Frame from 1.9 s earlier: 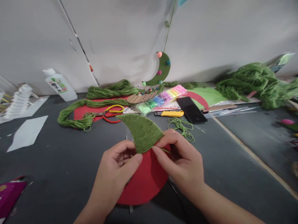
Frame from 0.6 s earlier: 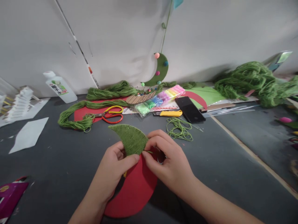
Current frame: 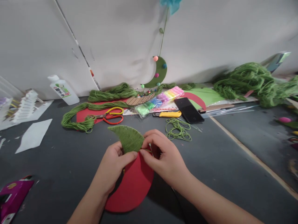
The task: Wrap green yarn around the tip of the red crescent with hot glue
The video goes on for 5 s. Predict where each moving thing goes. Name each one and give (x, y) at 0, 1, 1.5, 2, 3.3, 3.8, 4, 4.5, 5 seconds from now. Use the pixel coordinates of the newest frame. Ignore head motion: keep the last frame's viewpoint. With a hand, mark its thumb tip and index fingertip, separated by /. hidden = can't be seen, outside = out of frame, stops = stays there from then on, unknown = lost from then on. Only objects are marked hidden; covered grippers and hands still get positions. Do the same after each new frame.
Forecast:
red crescent with green yarn-wrapped tip: (137, 165) (108, 141) (116, 149) (120, 153) (122, 154) stops
yellow hot glue gun: hidden (137, 172) (156, 151) (153, 155) (150, 155) stops
loose green yarn strand: (145, 149) (134, 139) (122, 137) (121, 140) hidden hidden hidden hidden hidden
left hand: (139, 151)/(140, 142) (104, 132)/(103, 133) (116, 136)/(114, 133) (119, 138)/(118, 134) (119, 138)/(117, 136) stops
right hand: (145, 150)/(145, 151) (144, 177)/(141, 173) (143, 154)/(149, 160) (139, 157)/(151, 165) (140, 156)/(141, 162) (140, 157)/(145, 166) (140, 157)/(147, 167) (140, 157)/(150, 167) (139, 157)/(152, 167)

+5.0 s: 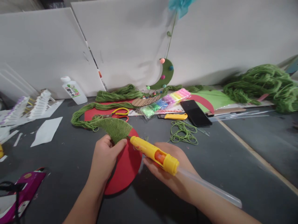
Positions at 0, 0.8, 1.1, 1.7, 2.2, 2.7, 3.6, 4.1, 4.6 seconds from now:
red crescent with green yarn-wrapped tip: (128, 154) (124, 153) (133, 162) (135, 162) (137, 161) (138, 162) (141, 163) (125, 157) (122, 154)
yellow hot glue gun: (156, 156) (168, 148) (160, 143) (167, 144) (159, 152) (165, 146) (163, 140) (162, 147) (160, 155)
loose green yarn strand: hidden (138, 142) (141, 149) (146, 148) (142, 145) (143, 146) (147, 144) (143, 148) (139, 151)
left hand: (126, 139)/(125, 136) (124, 138)/(124, 133) (135, 146)/(136, 137) (139, 148)/(140, 141) (135, 144)/(134, 145) (137, 145)/(137, 144) (141, 151)/(137, 148) (132, 140)/(129, 134) (127, 137)/(125, 133)
right hand: (145, 157)/(158, 167) (152, 150)/(154, 148) (148, 151)/(150, 147) (154, 148)/(157, 137) (145, 160)/(144, 144) (148, 151)/(149, 141) (150, 149)/(154, 146) unknown

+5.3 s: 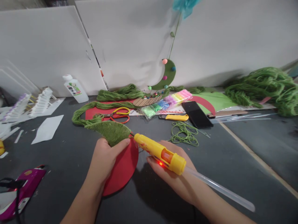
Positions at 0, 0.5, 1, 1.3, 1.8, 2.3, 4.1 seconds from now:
red crescent with green yarn-wrapped tip: (125, 157) (125, 156) (125, 156) (125, 156) (125, 157) (131, 163) (139, 165)
yellow hot glue gun: (161, 155) (161, 155) (160, 155) (161, 154) (160, 155) (167, 141) (170, 155)
loose green yarn strand: (141, 151) (141, 152) (142, 152) (142, 152) (142, 152) (146, 150) (150, 148)
left hand: (130, 137)/(129, 133) (131, 138)/(129, 133) (131, 138)/(129, 133) (131, 138)/(129, 132) (131, 138)/(129, 132) (139, 147)/(137, 137) (146, 146)/(144, 139)
right hand: (151, 155)/(160, 166) (152, 156)/(158, 167) (152, 156)/(157, 166) (151, 156)/(157, 165) (152, 157)/(156, 166) (151, 154)/(151, 143) (156, 155)/(152, 150)

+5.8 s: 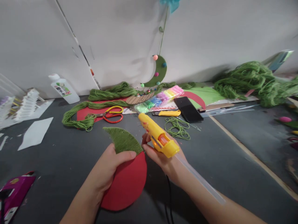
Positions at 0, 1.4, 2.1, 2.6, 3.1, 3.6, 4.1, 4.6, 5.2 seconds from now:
red crescent with green yarn-wrapped tip: (131, 167) (132, 177) (130, 181) (120, 185) (124, 150) (116, 153) (112, 156) (111, 160) (110, 157)
yellow hot glue gun: hidden (164, 140) (150, 146) (141, 196) (173, 172) (142, 189) (136, 193) (134, 193) (134, 191)
loose green yarn strand: hidden (147, 154) hidden hidden (138, 169) (120, 169) (130, 159) (128, 162) (130, 161)
left hand: (139, 150)/(138, 140) (141, 161)/(143, 148) (126, 161)/(125, 155) (116, 165)/(126, 180) (118, 161)/(121, 162) (107, 163)/(109, 160) (103, 165)/(107, 161) (104, 168)/(104, 173) (103, 166)/(105, 165)

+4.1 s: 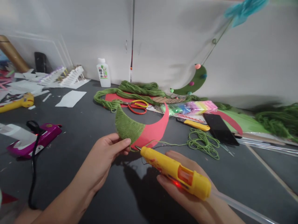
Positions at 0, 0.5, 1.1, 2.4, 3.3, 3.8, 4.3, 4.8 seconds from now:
red crescent with green yarn-wrapped tip: (143, 134) (144, 136) (141, 135) (151, 142) (162, 153) (163, 156) (159, 162) (171, 156)
yellow hot glue gun: (176, 172) (173, 173) (171, 171) (144, 148) stops
loose green yarn strand: (163, 144) (162, 144) (161, 145) (166, 148) (164, 164) (166, 166) (173, 168) (158, 163)
left hand: (134, 139)/(136, 138) (135, 141)/(133, 147) (134, 140)/(133, 141) (146, 151)/(146, 147) (158, 163)/(158, 155) (159, 166)/(160, 160) (157, 167)/(161, 163) (156, 167)/(155, 167)
right hand: (160, 172)/(169, 182) (156, 172)/(164, 182) (158, 170)/(170, 181) (150, 166)/(151, 165) (164, 166)/(160, 169) (168, 167)/(167, 172) (167, 164)/(165, 156) (170, 160)/(179, 129)

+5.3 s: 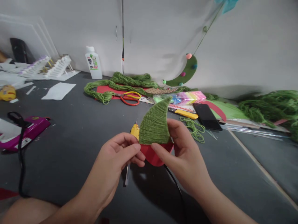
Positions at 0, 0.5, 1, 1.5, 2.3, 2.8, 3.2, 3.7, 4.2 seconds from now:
red crescent with green yarn-wrapped tip: (155, 139) (153, 141) (153, 141) (153, 142) (148, 147) (141, 134) (138, 113) (126, 111) (140, 127)
yellow hot glue gun: (135, 133) (135, 133) (135, 133) (135, 133) (135, 133) (135, 133) (137, 144) (149, 156) (179, 153)
loose green yarn strand: (142, 145) (141, 145) (141, 146) (141, 146) (147, 140) (152, 136) (162, 123) (156, 120) (181, 130)
left hand: (143, 144)/(140, 145) (143, 143)/(139, 144) (141, 144)/(139, 146) (141, 144)/(138, 144) (144, 153)/(146, 149) (132, 133)/(130, 134) (129, 116)/(127, 118) (120, 116)/(117, 118) (138, 133)/(133, 133)
right hand: (154, 142)/(158, 123) (153, 143)/(154, 125) (152, 144)/(154, 126) (152, 145)/(154, 127) (150, 150)/(145, 131) (166, 143)/(160, 138) (147, 152)/(140, 144) (151, 159)/(153, 159) (157, 149)/(155, 142)

